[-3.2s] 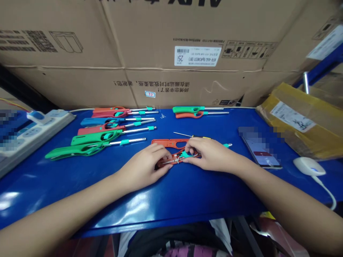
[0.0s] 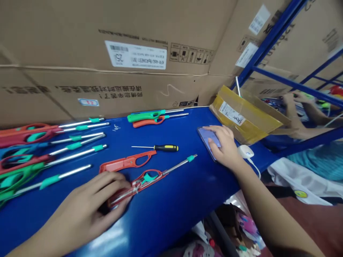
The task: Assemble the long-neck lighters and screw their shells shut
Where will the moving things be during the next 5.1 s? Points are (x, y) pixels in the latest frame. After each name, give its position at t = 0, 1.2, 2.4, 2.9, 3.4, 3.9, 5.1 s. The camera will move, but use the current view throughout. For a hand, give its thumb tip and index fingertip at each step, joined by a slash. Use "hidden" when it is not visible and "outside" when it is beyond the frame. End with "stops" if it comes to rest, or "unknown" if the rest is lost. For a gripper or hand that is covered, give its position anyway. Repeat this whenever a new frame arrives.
orange lighter shell half (base): (135, 188) (133, 191) (135, 194) stops
clear lighter gas tank: (122, 196) (116, 205) (114, 207) (109, 198) (109, 197) (116, 199) (116, 191)
teal lighter trigger: (148, 178) (149, 180) (154, 172) (144, 174) hidden hidden (149, 172)
left hand: (126, 201)/(132, 191) (127, 197)/(129, 192) (128, 199)/(130, 191) (123, 190)/(127, 182) (122, 189)/(129, 181) (121, 192)/(132, 182) (127, 206)/(131, 192)
right hand: (208, 140)/(203, 131) (142, 190)/(147, 179) (144, 174)/(142, 176) (145, 169)/(143, 169) (139, 182)/(141, 178) (140, 183)/(143, 186) (150, 167)/(155, 168)

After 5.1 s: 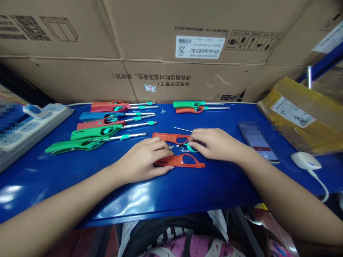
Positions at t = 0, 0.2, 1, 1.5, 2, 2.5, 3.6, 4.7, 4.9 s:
orange lighter shell half (base): (178, 161) (178, 162) (173, 155) stops
metal lighter neck with teal slider: hidden hidden (206, 150) (199, 153) (199, 153) (200, 152) (196, 151) hidden hidden
left hand: (171, 166)/(173, 158) (171, 169)/(174, 161) (168, 161)/(168, 155) (167, 159)/(171, 152) (168, 159)/(169, 153) (169, 159)/(170, 153) (168, 160)/(168, 149) (169, 159)/(173, 150) (169, 159)/(173, 150)
right hand: (190, 144)/(193, 146) (194, 141)/(194, 142) (204, 152)/(202, 152) (205, 153)/(205, 156) (203, 152)/(204, 155) (203, 152)/(204, 153) (194, 154)/(193, 155) stops

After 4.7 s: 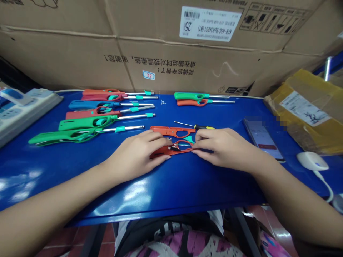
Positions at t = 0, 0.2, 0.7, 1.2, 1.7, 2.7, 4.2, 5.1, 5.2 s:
teal lighter trigger: (189, 139) (189, 139) (189, 139) (189, 139) (189, 139) (190, 139) (185, 149) stops
left hand: (168, 155)/(172, 145) (168, 155)/(173, 145) (167, 155)/(171, 150) (169, 154)/(174, 149) (170, 154)/(173, 151) stops

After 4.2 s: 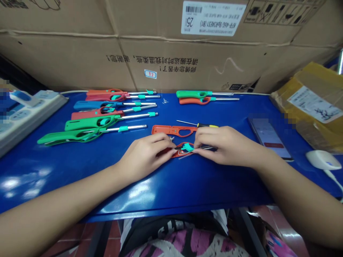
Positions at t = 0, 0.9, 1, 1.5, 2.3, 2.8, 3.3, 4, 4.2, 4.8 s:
left hand: (175, 152)/(176, 151) (175, 153)/(175, 152) (175, 153)/(175, 152) (175, 153)/(178, 153) (175, 153)/(179, 152) (176, 159)/(182, 153) (176, 158)/(184, 153) (178, 161)/(185, 152) (177, 161)/(185, 154) (177, 161)/(183, 155)
right hand: (197, 149)/(200, 151) (195, 151)/(197, 154) (195, 152)/(198, 155) (194, 153)/(195, 156) (194, 152)/(195, 157) (195, 152)/(197, 155) (197, 152)/(199, 156) stops

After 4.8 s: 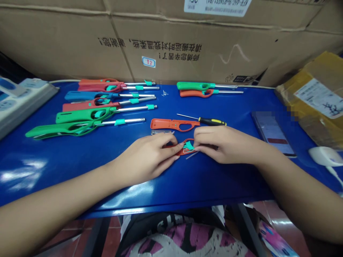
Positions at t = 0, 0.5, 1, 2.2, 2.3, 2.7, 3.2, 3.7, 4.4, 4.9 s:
orange lighter shell half (base): (180, 151) (180, 151) (181, 151) (176, 145) stops
teal lighter trigger: (189, 146) (190, 147) (191, 148) (183, 141) stops
left hand: (177, 157)/(184, 150) (178, 157)/(185, 149) (177, 157)/(189, 145) (170, 150)/(176, 143) (170, 150)/(176, 145) (171, 152)/(183, 147) (171, 151)/(181, 147) (171, 151)/(181, 148) (172, 149)/(177, 142) (173, 149)/(177, 142)
right hand: (199, 147)/(201, 153) (200, 147)/(202, 154) (196, 147)/(199, 151) (199, 146)/(196, 146) (198, 146)/(196, 146) (200, 148)/(197, 150) (198, 153)/(192, 152) (197, 155)/(193, 153) (198, 143)/(199, 144) (197, 139)/(197, 140)

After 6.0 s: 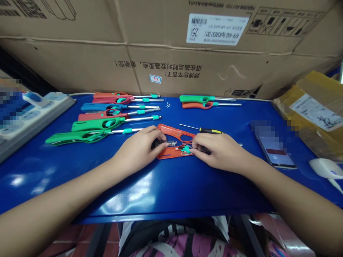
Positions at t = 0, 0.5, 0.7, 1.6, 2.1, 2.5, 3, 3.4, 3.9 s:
clear lighter gas tank: (163, 143) (164, 145) (164, 146) (171, 146) stops
left hand: (167, 144)/(164, 143) (170, 145)/(165, 145) (171, 149)/(165, 147) (177, 149)/(180, 146) stops
right hand: (194, 150)/(197, 152) (194, 149)/(198, 151) (193, 150)/(198, 152) (194, 147)/(191, 146) (193, 146)/(192, 149) stops

